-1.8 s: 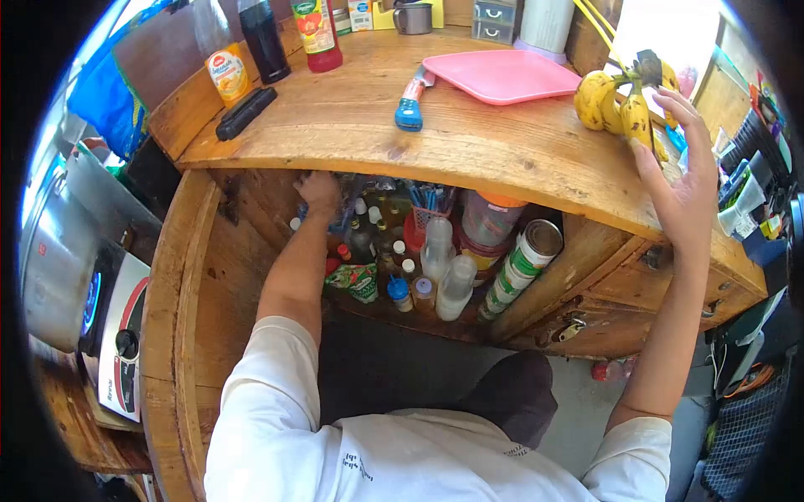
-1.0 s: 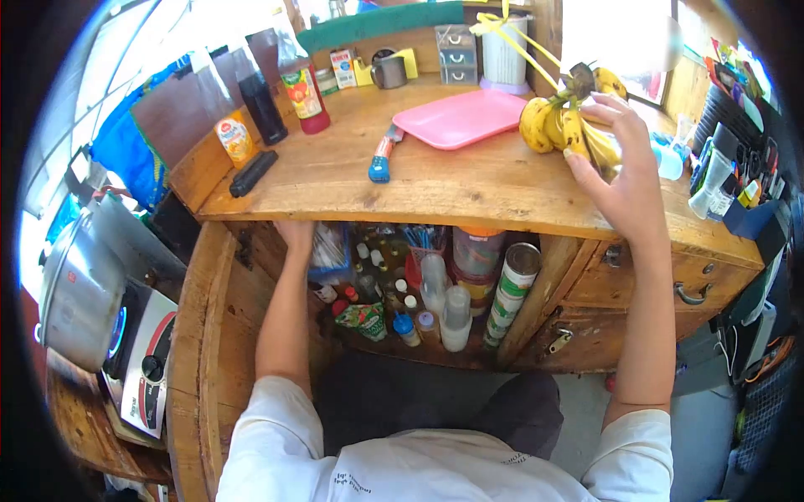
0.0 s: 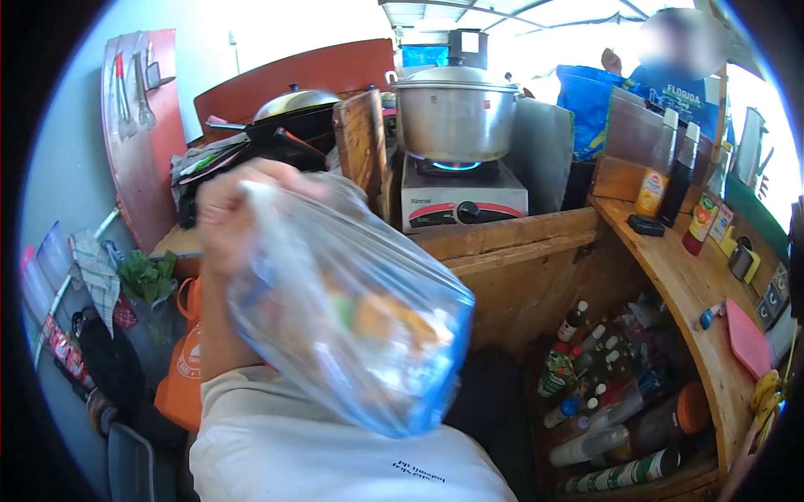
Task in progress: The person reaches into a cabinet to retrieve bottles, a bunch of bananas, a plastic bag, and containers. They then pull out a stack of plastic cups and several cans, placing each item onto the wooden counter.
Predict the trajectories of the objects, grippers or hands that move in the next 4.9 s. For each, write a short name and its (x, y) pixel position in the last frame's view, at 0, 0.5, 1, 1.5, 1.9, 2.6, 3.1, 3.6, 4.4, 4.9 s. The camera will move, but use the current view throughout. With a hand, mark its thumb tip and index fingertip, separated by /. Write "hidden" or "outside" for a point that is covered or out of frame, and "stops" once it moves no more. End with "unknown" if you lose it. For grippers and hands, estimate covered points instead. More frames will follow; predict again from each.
blue basket in clear plastic bag: (358, 314) (157, 220) (163, 236) (191, 222) (204, 221) hidden hidden hidden hidden hidden
yellow syrup bottle with gold cap: hidden hidden hidden hidden hidden hidden (583, 373) (594, 367) (619, 297) (693, 173)
left hand: (263, 202)/(284, 198) (106, 163)/(113, 161) (138, 177)/(141, 181) (170, 178)/(174, 181) (188, 157)/(175, 158) (569, 353)/(571, 348) (605, 371)/(609, 357) (611, 357)/(610, 355) (650, 175)/(666, 187) (706, 108)/(693, 105)

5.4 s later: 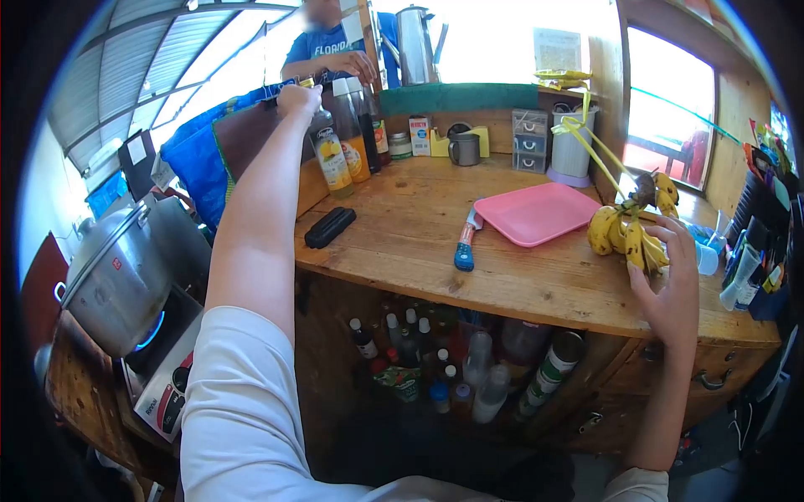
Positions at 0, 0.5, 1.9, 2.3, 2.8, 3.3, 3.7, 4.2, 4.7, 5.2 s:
nearly empty orange syrup bottle: hidden hidden (424, 310) (395, 376) (290, 134) (295, 169) (298, 175) (317, 173) stops
left hand: (320, 88)/(307, 100) (317, 85)/(302, 87) (414, 294)/(408, 296) (391, 334)/(384, 322) (235, 29)/(225, 46) (287, 98)/(268, 104) (290, 115)/(274, 122) (366, 331)/(364, 323) (410, 335)/(398, 329) (429, 323)/(427, 321)

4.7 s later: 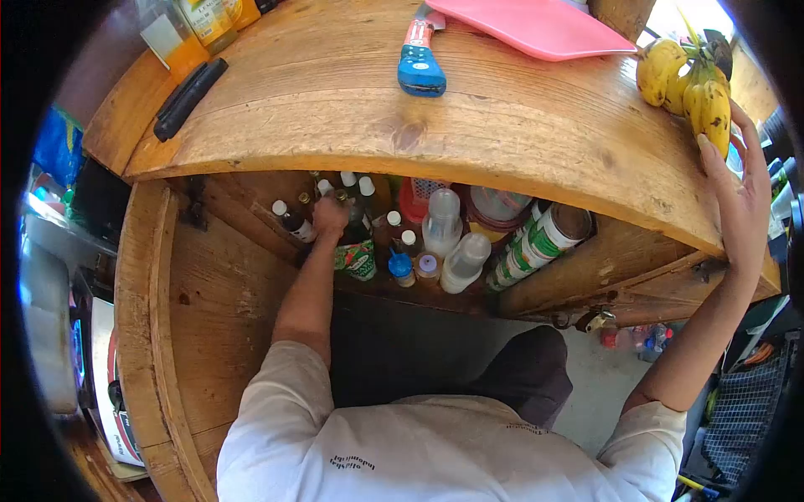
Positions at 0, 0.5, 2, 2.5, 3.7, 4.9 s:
clear white-capped bottle with red and white label: (350, 188) (356, 191) (332, 230) (95, 311) (227, 21) (148, 72)
full orange syrup bottle: hidden hidden (382, 209) (382, 209) (382, 209) (379, 188)
left hand: (351, 203)/(336, 198) (372, 183)/(370, 180) (316, 214)/(290, 207) unknown

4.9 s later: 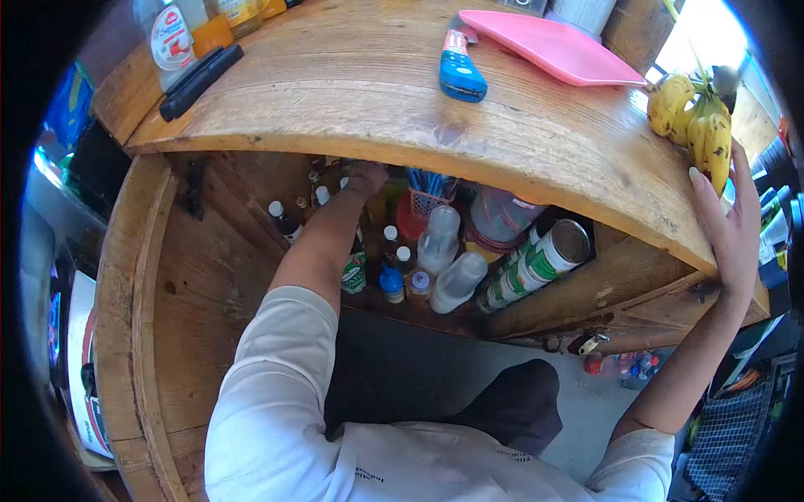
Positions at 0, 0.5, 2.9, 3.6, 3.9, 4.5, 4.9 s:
full orange syrup bottle: (377, 201) (373, 182) outside outside outside stops
left hand: (380, 181)/(382, 168) (368, 157)/(361, 141) unknown

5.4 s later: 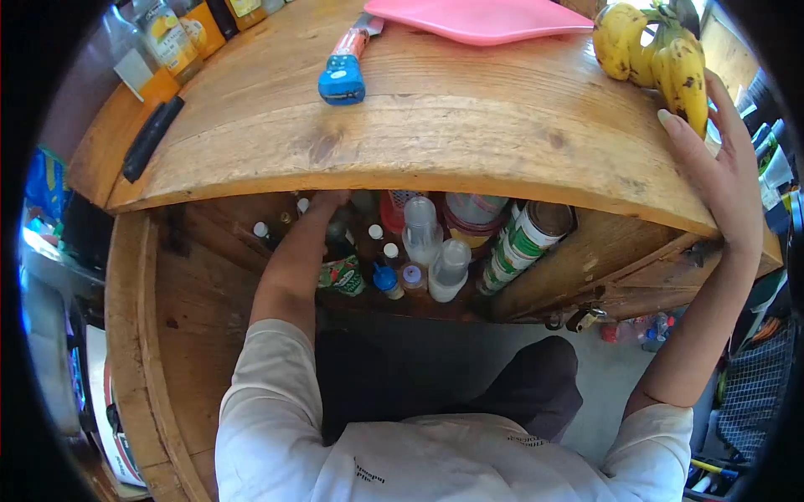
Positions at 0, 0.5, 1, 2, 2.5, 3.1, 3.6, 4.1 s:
cloudy white syrup bottle with gold cap: (361, 201) (320, 219) (250, 442) (211, 0) (209, 8) (205, 31) stops
dark green glass bottle: (333, 243) (333, 243) (333, 243) (333, 243) (333, 243) (333, 243) (333, 243) (352, 246)
left hand: (349, 183)/(348, 168) (294, 200)/(275, 190) unknown
right hand: (667, 118)/(685, 68) (681, 124)/(700, 65) stops

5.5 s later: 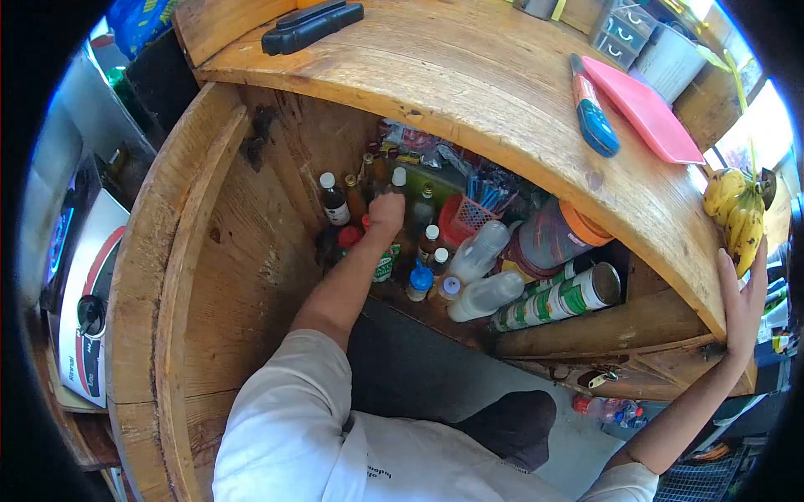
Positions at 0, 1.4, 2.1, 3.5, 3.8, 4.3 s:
cloudy white syrup bottle with white cap: (387, 216) (466, 411) hidden outside stops
left hand: (394, 206)/(393, 206) (421, 449)/(482, 402) unknown

